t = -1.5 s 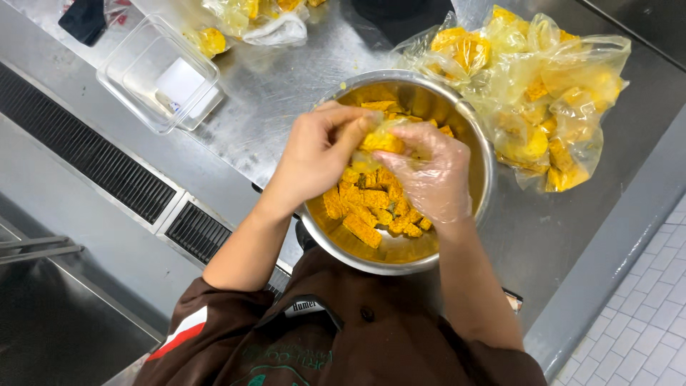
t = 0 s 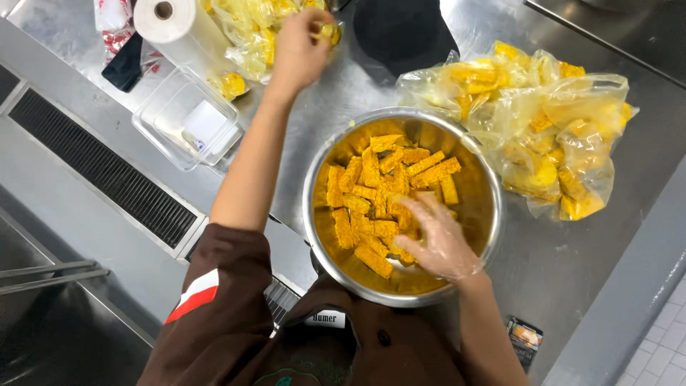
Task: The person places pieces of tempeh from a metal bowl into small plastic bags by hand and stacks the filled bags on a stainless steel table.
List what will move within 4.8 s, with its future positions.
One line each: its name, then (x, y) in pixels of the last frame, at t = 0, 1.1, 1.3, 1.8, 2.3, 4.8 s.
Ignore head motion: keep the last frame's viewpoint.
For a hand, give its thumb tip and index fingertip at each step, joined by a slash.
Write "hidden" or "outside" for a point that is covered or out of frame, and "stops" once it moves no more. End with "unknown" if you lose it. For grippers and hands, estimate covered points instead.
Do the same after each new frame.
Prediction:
small clear plastic bag: hidden hidden (280, 42) (391, 182) (420, 198) hidden
yellow tempeh piece: hidden hidden (407, 203) (431, 199) (437, 199) hidden
left hand: (324, 36)/(326, 14) outside (283, 26)/(283, 20) (382, 186)/(394, 149) (416, 227)/(434, 156) unknown
right hand: (395, 241)/(398, 199) (399, 206)/(401, 181) (424, 206)/(416, 194) (440, 219)/(454, 195) (433, 210)/(443, 185) (455, 168)/(444, 146)

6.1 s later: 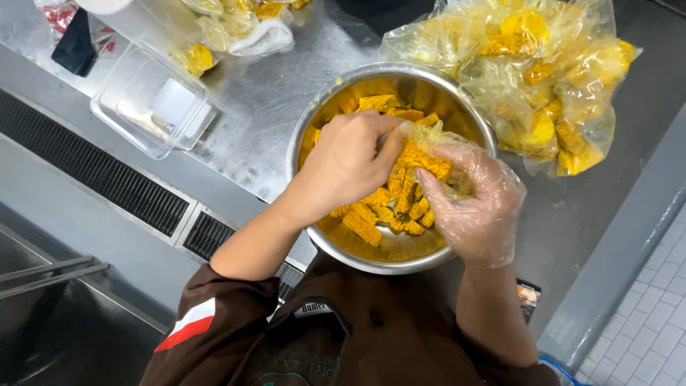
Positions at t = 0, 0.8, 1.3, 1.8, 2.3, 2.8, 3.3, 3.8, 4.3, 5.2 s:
small clear plastic bag: (420, 139) (424, 155) (412, 129) (480, 119) hidden hidden hidden hidden hidden hidden
small clear plastic bag: (195, 59) (195, 59) (195, 59) (195, 59) (195, 59) (195, 59) (196, 46) (88, 139) (96, 121) (395, 172)
yellow tempeh piece: hidden hidden hidden hidden hidden hidden (422, 215) (424, 216) (429, 184) (412, 179)
left hand: (401, 130)/(396, 138) (425, 138)/(418, 148) (409, 136)/(421, 105) (479, 82)/(492, 74) (318, 51)/(325, 41) (178, 56)/(179, 55) (187, 33)/(186, 30) (72, 130)/(64, 105) (88, 118)/(85, 107) (387, 170)/(392, 160)
right hand: (419, 171)/(438, 148) (407, 164)/(407, 144) (398, 151)/(394, 135) (450, 179)/(453, 166) (397, 232)/(399, 205) (428, 219)/(414, 196) (433, 221)/(418, 195) (432, 219)/(423, 203) (440, 193)/(439, 169) (415, 192)/(430, 171)

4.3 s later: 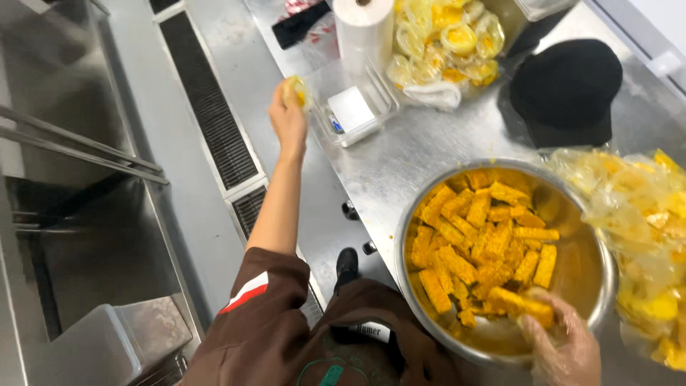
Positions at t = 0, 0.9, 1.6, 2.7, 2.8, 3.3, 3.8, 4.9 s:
small clear plastic bag: (298, 93) (532, 286) (587, 320) hidden hidden hidden hidden hidden
small clear plastic bag: hidden hidden hidden hidden hidden hidden (499, 139) (555, 291)
yellow tempeh piece: (520, 305) (541, 301) hidden hidden hidden hidden hidden hidden
yellow tempeh piece: hidden hidden hidden hidden hidden (584, 309) (630, 302) (554, 300)
left hand: (292, 87)/(292, 78) (532, 281)/(536, 275) (570, 301)/(595, 301) unknown
right hand: (529, 320)/(538, 298) (539, 313)/(562, 304) (578, 330)/(599, 338) (552, 283)/(565, 269) (553, 279)/(564, 267) (595, 319)/(603, 303) (644, 334)/(677, 315) (563, 304)/(570, 286)

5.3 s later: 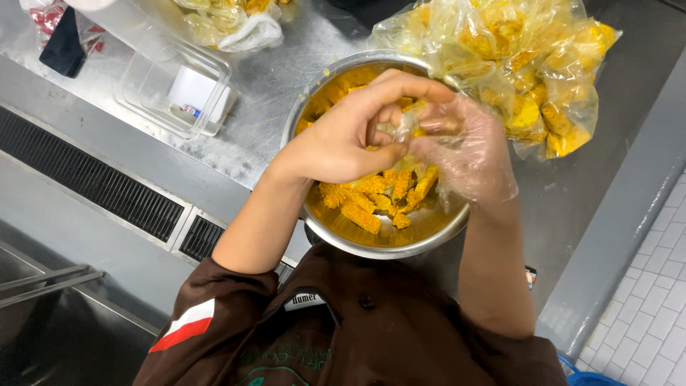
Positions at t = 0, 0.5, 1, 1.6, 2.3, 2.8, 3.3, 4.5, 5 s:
small clear plastic bag: (405, 129) (400, 130) (426, 131) (508, 55) hidden hidden hidden hidden hidden
yellow tempeh piece: hidden hidden hidden hidden hidden hidden (410, 197) (406, 164) hidden
left hand: (391, 153)/(442, 98) (389, 143)/(430, 106) (394, 120)/(420, 79) outside/(496, 2) unknown
right hand: (417, 147)/(421, 125) (393, 138)/(402, 120) (442, 124)/(455, 114) (443, 183)/(446, 172) (411, 195)/(418, 153) (428, 187)/(422, 147) (422, 207)/(415, 166) (399, 173)/(406, 143) (387, 166)/(382, 150)

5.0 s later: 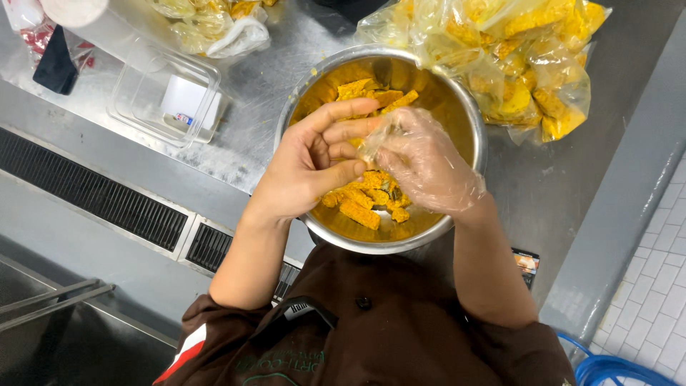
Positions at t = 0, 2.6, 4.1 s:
right hand: (376, 157)/(370, 141) (403, 219)/(393, 186) (391, 172)/(397, 139)

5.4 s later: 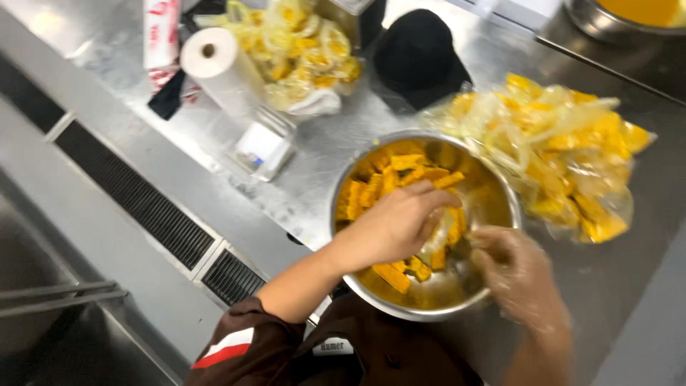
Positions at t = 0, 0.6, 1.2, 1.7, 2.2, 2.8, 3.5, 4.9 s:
small clear plastic bag: (437, 234) (517, 124) hidden hidden hidden hidden hidden hidden
small clear plastic bag: hidden hidden hidden hidden (319, 106) (331, 152) (359, 174) (401, 213)
left hand: (441, 216)/(466, 198) (498, 109)/(527, 104) (294, 100)/(299, 82) (291, 87)/(297, 77) (302, 87)/(309, 74) (327, 149)/(345, 134) (348, 167)/(354, 144) (396, 191)/(384, 169)
right hand: (482, 253)/(480, 235) (427, 277)/(434, 260) (429, 268)/(430, 252) (423, 230)/(442, 182) (380, 232)/(385, 193) (362, 201)/(386, 178) (425, 187)/(428, 162) (411, 226)/(418, 222)

